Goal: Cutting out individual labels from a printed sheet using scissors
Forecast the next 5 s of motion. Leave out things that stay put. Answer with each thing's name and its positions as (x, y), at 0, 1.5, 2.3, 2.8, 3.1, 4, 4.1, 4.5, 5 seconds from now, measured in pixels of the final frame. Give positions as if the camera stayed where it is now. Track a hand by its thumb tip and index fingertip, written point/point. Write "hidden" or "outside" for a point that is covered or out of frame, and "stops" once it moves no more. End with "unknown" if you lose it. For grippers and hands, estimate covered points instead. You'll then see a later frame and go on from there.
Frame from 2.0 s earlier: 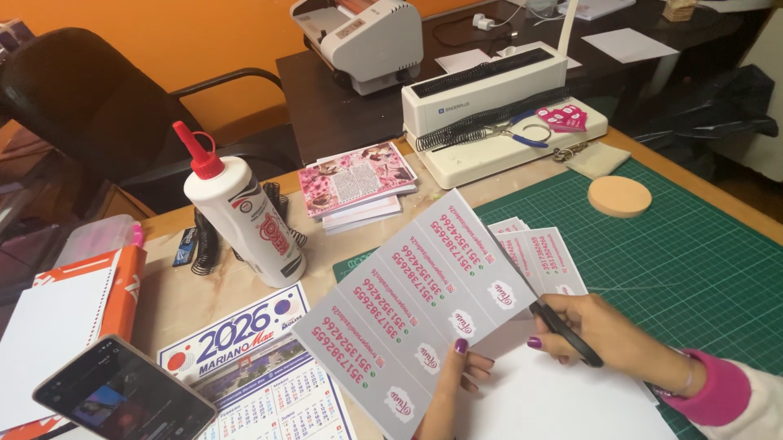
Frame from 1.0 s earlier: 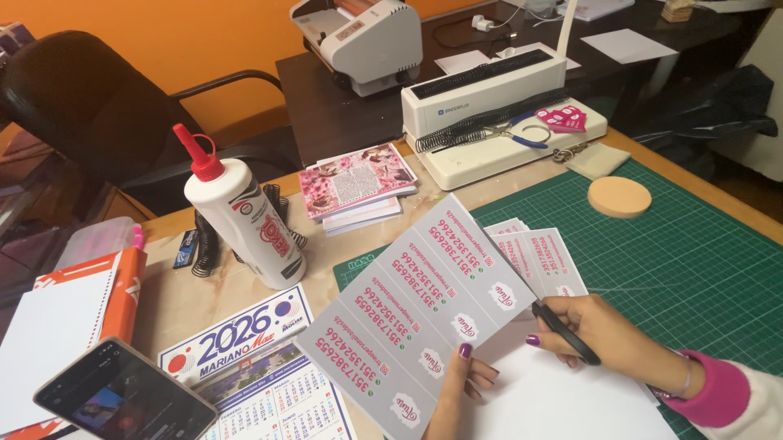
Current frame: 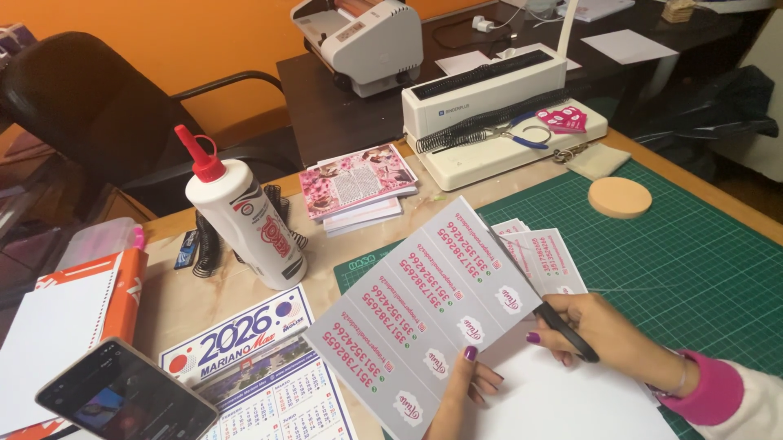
black-handled scissors: (542, 308) (563, 317) (565, 321) (564, 321) (568, 320) (546, 273) (544, 273) (548, 271) (534, 290)
gray printed label sheet: (425, 314) (443, 322) (444, 322) (445, 322) (448, 324) (415, 317) (407, 318) (397, 318) (396, 320)
left hand: (466, 348)/(497, 380) (480, 357)/(499, 367) (482, 358)/(509, 402) (481, 360)/(505, 377) (481, 362)/(503, 365) (459, 336)/(489, 384) (454, 336)/(481, 370) (446, 335)/(469, 343) (446, 335)/(469, 343)
right hand: (527, 338)/(547, 339) (547, 337)/(540, 332) (543, 336)/(539, 335) (548, 338)/(537, 334) (549, 337)/(532, 324) (535, 310)/(532, 315) (541, 312)/(527, 311) (548, 316)/(543, 324) (540, 328)/(536, 338)

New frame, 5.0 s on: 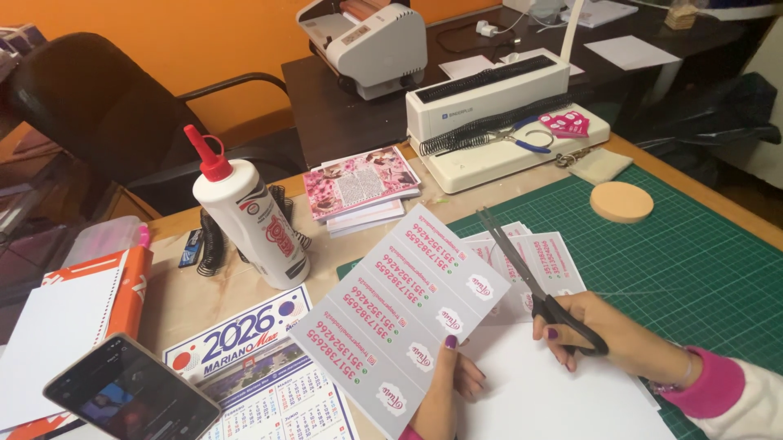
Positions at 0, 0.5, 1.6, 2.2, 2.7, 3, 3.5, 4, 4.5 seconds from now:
black-handled scissors: (537, 292) (537, 292) (532, 318) stops
gray printed label sheet: (399, 320) (418, 311) (383, 263) (409, 275) stops
left hand: (449, 336)/(471, 345) (458, 330)/(484, 376) (445, 278)/(467, 326) (458, 295)/(477, 347) stops
right hand: (543, 330)/(539, 340) (538, 332)/(541, 340) (539, 363)/(539, 354) (538, 362)/(534, 355) (532, 363)/(533, 358) (536, 363)/(536, 359) (535, 367)/(545, 363) stops

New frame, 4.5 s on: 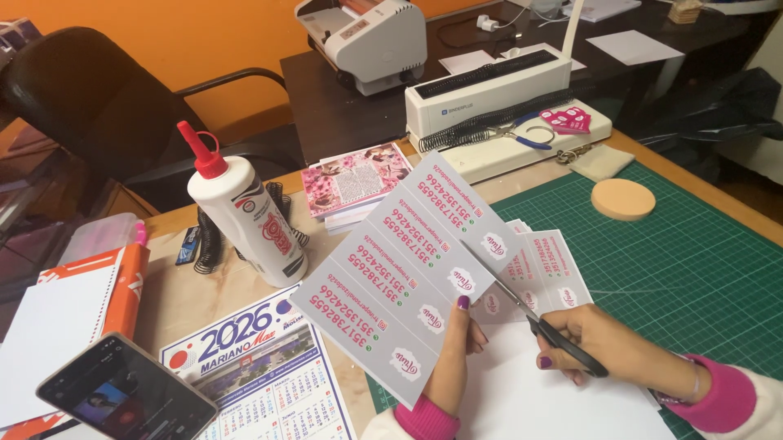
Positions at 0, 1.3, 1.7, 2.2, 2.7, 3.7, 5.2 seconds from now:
black-handled scissors: (527, 312) (527, 312) (528, 312) (535, 318) (534, 317) (535, 318) (548, 327)
gray printed label sheet: (406, 276) (407, 278) (407, 278) (429, 304) (428, 304) (428, 306) (444, 317)
single gray label with pink print: hidden hidden hidden (503, 227) (500, 226) (498, 227) (513, 241)
left hand: (459, 297)/(478, 346) (459, 296)/(479, 351) (463, 297)/(480, 353) (490, 317)/(502, 374) (489, 316)/(500, 373) (490, 319)/(501, 376) (503, 330)/(508, 389)
right hand: (539, 359)/(549, 357) (534, 363)/(549, 357) (532, 364)/(552, 358) (531, 354)/(542, 349) (528, 354)/(545, 353) (528, 353)/(551, 354) (526, 347)/(541, 353)

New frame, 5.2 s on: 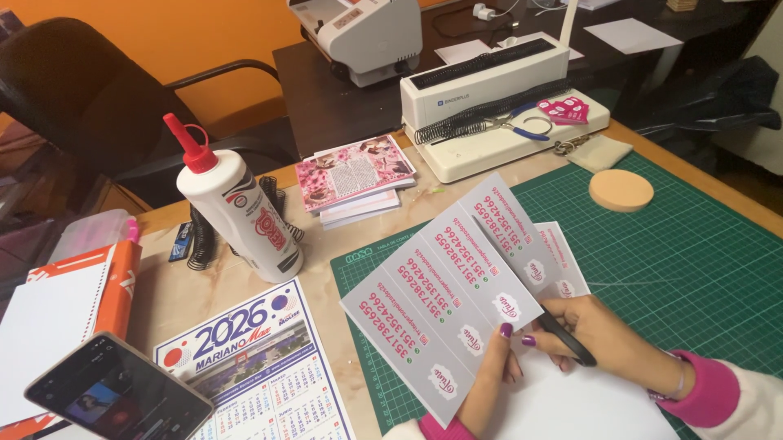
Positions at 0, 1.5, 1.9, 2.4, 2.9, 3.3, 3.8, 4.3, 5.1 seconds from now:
black-handled scissors: (547, 319) (546, 318) (551, 318) (561, 326) (561, 326) (563, 327) (566, 328) (540, 273) (561, 242)
gray printed label sheet: (442, 310) (443, 311) (445, 313) (449, 315) (450, 315) (453, 316) (456, 318) (411, 297) (488, 324)
single gray label with pink print: (511, 232) (511, 233) (521, 235) (517, 234) (517, 235) (517, 236) (521, 236) (482, 264) (482, 264)
left hand: (501, 322)/(506, 381) (504, 321)/(509, 381) (505, 325)/(512, 385) (511, 332)/(528, 366) (512, 330)/(525, 370) (513, 331)/(516, 386) (513, 332)/(522, 375) (472, 309)/(493, 338) (534, 348)/(553, 397)
right hand: (524, 339)/(539, 344) (525, 338)/(535, 343) (531, 335)/(533, 338) (534, 336)/(524, 334) (538, 336)/(526, 336) (536, 339)/(527, 336) (541, 341)/(531, 335) (530, 312)/(553, 326) (546, 274)/(548, 277)

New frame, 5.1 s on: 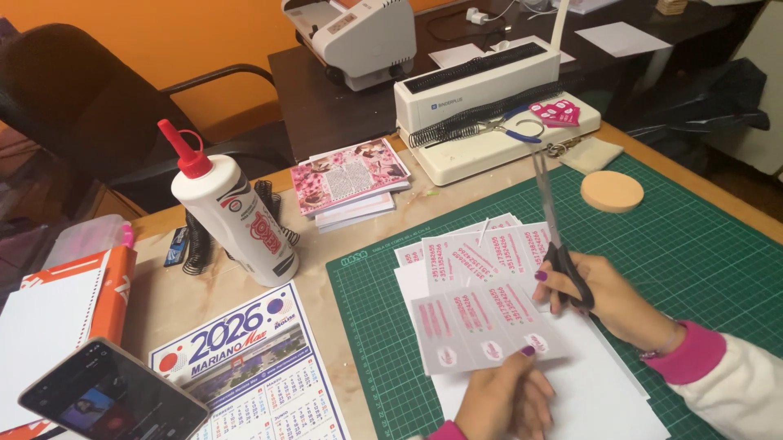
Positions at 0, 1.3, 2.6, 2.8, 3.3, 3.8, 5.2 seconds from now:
black-handled scissors: (555, 242) (498, 311) stops
gray printed label sheet: (485, 325) (493, 346) (487, 352) stops
single gray label with pink print: (477, 263) (477, 263) (472, 265) (470, 265) (468, 266) (459, 210) (467, 272)
left hand: (531, 348)/(550, 396) (492, 333)/(480, 296) (495, 342)/(476, 300) (495, 342)/(476, 300) (496, 341)/(477, 299) (496, 343)/(476, 300) (416, 279)/(422, 305)
right hand: (542, 275)/(544, 277) (528, 315)/(511, 303) (466, 232)/(451, 231) (474, 229)/(460, 235) (455, 227)/(454, 235) (473, 173)/(468, 161) (512, 274)/(519, 265)

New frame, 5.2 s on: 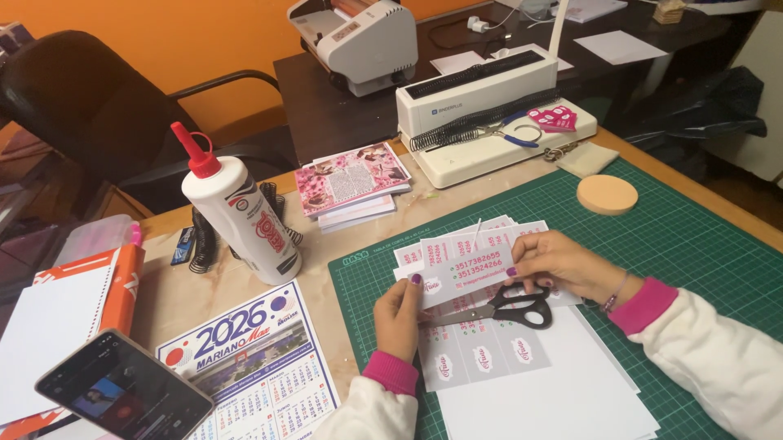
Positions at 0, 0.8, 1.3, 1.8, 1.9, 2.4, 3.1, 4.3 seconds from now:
black-handled scissors: (492, 312) (492, 312) (492, 312) (492, 312) (492, 312) (492, 312) (492, 312) (499, 263)
single gray label with pink print: (466, 273) (474, 276) (476, 273) (477, 243) (475, 225) (448, 213) stops
left hand: (417, 279)/(422, 304) (419, 284)/(428, 289) (422, 284)/(426, 292) (418, 281)/(421, 295) (418, 281)/(421, 295) (422, 285)/(424, 298) (429, 288)/(432, 298) (465, 358)/(421, 259)
right hand: (511, 276)/(517, 267) (522, 271)/(527, 263) (522, 270)/(528, 261) (526, 242)/(524, 243) (523, 227)/(519, 229) (485, 208)/(486, 204) (488, 248)/(487, 248) (542, 273)/(530, 262)

